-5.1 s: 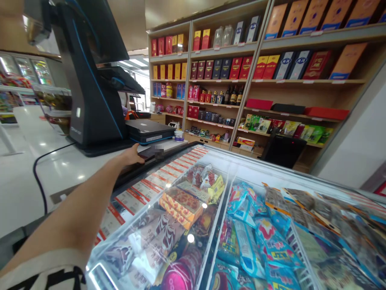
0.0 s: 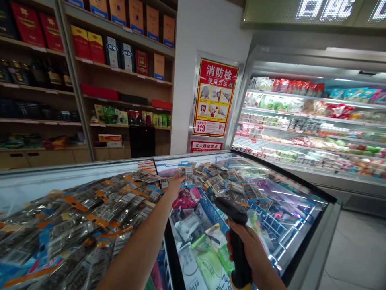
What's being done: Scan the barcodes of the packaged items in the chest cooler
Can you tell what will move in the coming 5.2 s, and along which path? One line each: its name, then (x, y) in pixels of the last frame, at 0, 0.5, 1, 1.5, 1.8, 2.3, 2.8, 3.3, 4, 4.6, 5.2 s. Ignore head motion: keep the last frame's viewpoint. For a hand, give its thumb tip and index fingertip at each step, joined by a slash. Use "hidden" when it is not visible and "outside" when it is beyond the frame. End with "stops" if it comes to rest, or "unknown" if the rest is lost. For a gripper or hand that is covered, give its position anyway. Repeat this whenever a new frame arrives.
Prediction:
black and yellow barcode scanner: (236, 234) (260, 232) (283, 235) (277, 232) (270, 232) (245, 213) (243, 222) (245, 217) (241, 197) (236, 224) (237, 229)
blue-edged snack packet: (187, 175) (148, 170) hidden hidden hidden hidden hidden hidden hidden hidden hidden
orange-edged snack packet: hidden hidden hidden hidden (193, 188) (225, 200) (227, 204) (215, 185) (196, 182) (191, 176) (190, 176)
left hand: (187, 177)/(186, 173) (153, 173)/(150, 175) (170, 184)/(172, 175) (185, 189)/(180, 185) (188, 201)/(197, 195) (221, 203)/(227, 194) (221, 209)/(223, 208) (216, 181)/(212, 184) (197, 179)/(194, 177) (189, 175)/(188, 173) (189, 175)/(188, 172)
right hand: (229, 219)/(230, 233) (252, 216)/(250, 221) (276, 220)/(273, 222) (269, 216)/(266, 220) (263, 217)/(259, 219) (239, 201)/(239, 203) (234, 214)/(239, 214) (238, 209)/(242, 212) (236, 194)/(236, 198) (229, 209)/(226, 216) (230, 216)/(227, 223)

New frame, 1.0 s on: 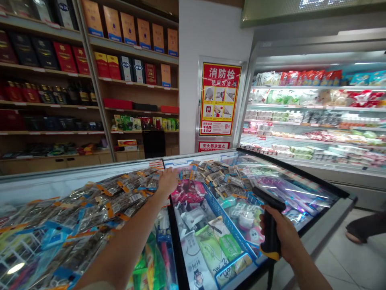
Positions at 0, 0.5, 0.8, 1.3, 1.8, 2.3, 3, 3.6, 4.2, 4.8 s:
black and yellow barcode scanner: (270, 219) (264, 217) (256, 216) (238, 201) (236, 209) (237, 204) (234, 187) (227, 209) (226, 212) (239, 199)
orange-edged snack packet: hidden hidden (195, 182) (221, 191) (223, 194) (213, 178) (196, 176) (192, 171) (192, 171) (184, 173)
left hand: (175, 178)/(176, 171) (188, 183)/(184, 180) (190, 193)/(198, 188) (217, 193)/(224, 186) (217, 199)/(219, 198) (213, 174)/(210, 177) (197, 173)/(195, 172) (191, 170)/(190, 169) (191, 170)/(190, 168) (182, 169)/(181, 168)
right hand: (264, 206)/(263, 209) (257, 202)/(256, 207) (250, 203)/(249, 206) (233, 192)/(233, 193) (228, 202)/(233, 202) (231, 198)/(235, 200) (228, 184)/(229, 189) (221, 197)/(220, 203) (220, 202)/(220, 208) (236, 190)/(233, 192)

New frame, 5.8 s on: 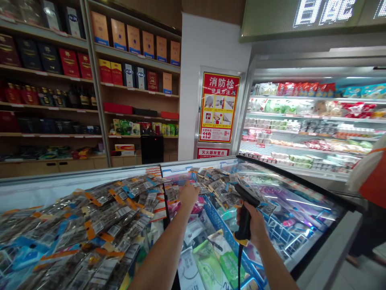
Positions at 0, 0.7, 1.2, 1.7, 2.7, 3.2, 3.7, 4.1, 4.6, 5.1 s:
black and yellow barcode scanner: (245, 211) (243, 212) (244, 211) (244, 211) (239, 211) (246, 211) (244, 210) (243, 210) (253, 203) (235, 221)
clear dark snack packet: (174, 193) (167, 184) (137, 182) hidden hidden hidden hidden hidden hidden hidden
orange-edged snack packet: hidden hidden hidden hidden (204, 189) (226, 209) (220, 212) (223, 210) (233, 194) (200, 179)
left hand: (198, 187)/(191, 183) (178, 193)/(176, 189) (136, 184)/(135, 182) (197, 185)/(197, 178) (206, 181)/(204, 180) (229, 209)/(226, 214) (226, 203)/(224, 203) (227, 200)/(223, 194) (224, 187)/(228, 198) (199, 177)/(198, 175)
right hand: (243, 201)/(241, 204) (242, 201)/(239, 203) (241, 202)/(239, 205) (243, 202)/(240, 203) (235, 204)/(233, 202) (237, 204)/(241, 201) (235, 207)/(239, 200) (234, 206)/(238, 205) (243, 196)/(249, 197) (230, 209)/(226, 212)

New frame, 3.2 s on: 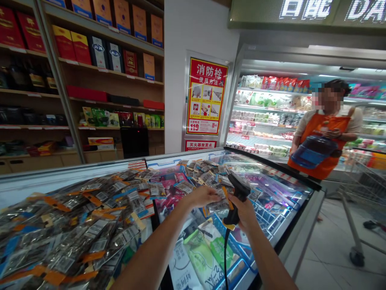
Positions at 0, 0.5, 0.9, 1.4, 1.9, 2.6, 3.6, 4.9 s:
black and yellow barcode scanner: (236, 200) (235, 200) (233, 199) (242, 192) (227, 211) (227, 214) (234, 207) (226, 211)
orange-edged snack packet: (217, 200) (211, 204) (214, 201) (223, 185) (190, 172) (186, 170) hidden hidden
left hand: (220, 200)/(217, 204) (217, 194)/(214, 194) (218, 191)/(214, 186) (215, 179)/(219, 189) (188, 170)/(188, 167) (183, 169)/(183, 166) (184, 181)/(185, 177) (188, 179)/(186, 173)
right hand: (228, 194)/(231, 191) (226, 198)/(229, 190) (225, 197)/(229, 195) (233, 186)/(239, 187) (222, 200)/(218, 203) (222, 201)/(218, 205) (232, 195)/(228, 198) (223, 199)/(218, 201)

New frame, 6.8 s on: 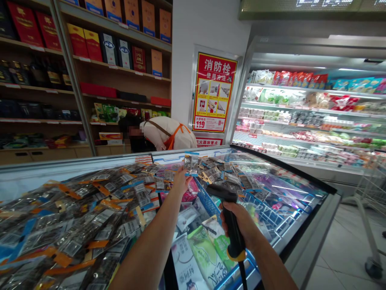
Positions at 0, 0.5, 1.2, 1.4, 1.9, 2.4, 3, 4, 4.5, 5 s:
black and yellow barcode scanner: (230, 217) (231, 215) (227, 218) (225, 223) (226, 213) (248, 211) (250, 203) (272, 210) (252, 223) (255, 232)
blue-edged snack packet: (191, 164) (192, 164) (200, 166) (201, 166) (197, 167) (196, 168) (175, 170) hidden hidden hidden
orange-edged snack packet: hidden hidden hidden hidden hidden hidden hidden (209, 170) (198, 171) (196, 173)
left hand: (188, 169)/(187, 164) (188, 168)/(187, 164) (196, 170)/(196, 167) (197, 171)/(197, 167) (193, 172)/(193, 169) (192, 173)/(191, 170) (174, 173)/(174, 166) (210, 180)/(209, 176) (197, 176)/(196, 173) (195, 178)/(194, 176)
right hand: (223, 201)/(221, 208) (225, 201)/(223, 207) (223, 199)/(220, 206) (222, 201)/(219, 209) (221, 191)/(218, 199) (236, 184)/(232, 195) (243, 186)/(241, 192) (265, 193)/(261, 198) (243, 200)/(239, 209) (243, 206)/(238, 216)

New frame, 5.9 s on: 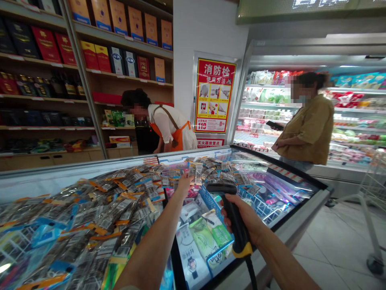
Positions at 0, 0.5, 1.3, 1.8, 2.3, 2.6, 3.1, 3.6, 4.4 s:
black and yellow barcode scanner: (233, 216) (229, 215) (229, 211) (251, 208) (261, 210) (261, 211) (260, 210) (251, 210) (236, 207)
orange-edged snack packet: (195, 173) (194, 173) (187, 173) (168, 174) hidden hidden hidden hidden hidden
clear snack packet with barcode: hidden hidden hidden hidden hidden hidden hidden (211, 188) (197, 174)
right hand: (225, 196)/(222, 204) (221, 195)/(219, 205) (224, 192)/(222, 199) (245, 191)/(242, 196) (256, 193)/(252, 198) (255, 193)/(251, 198) (253, 194)/(251, 198) (246, 196)/(242, 198) (231, 191)/(226, 196)

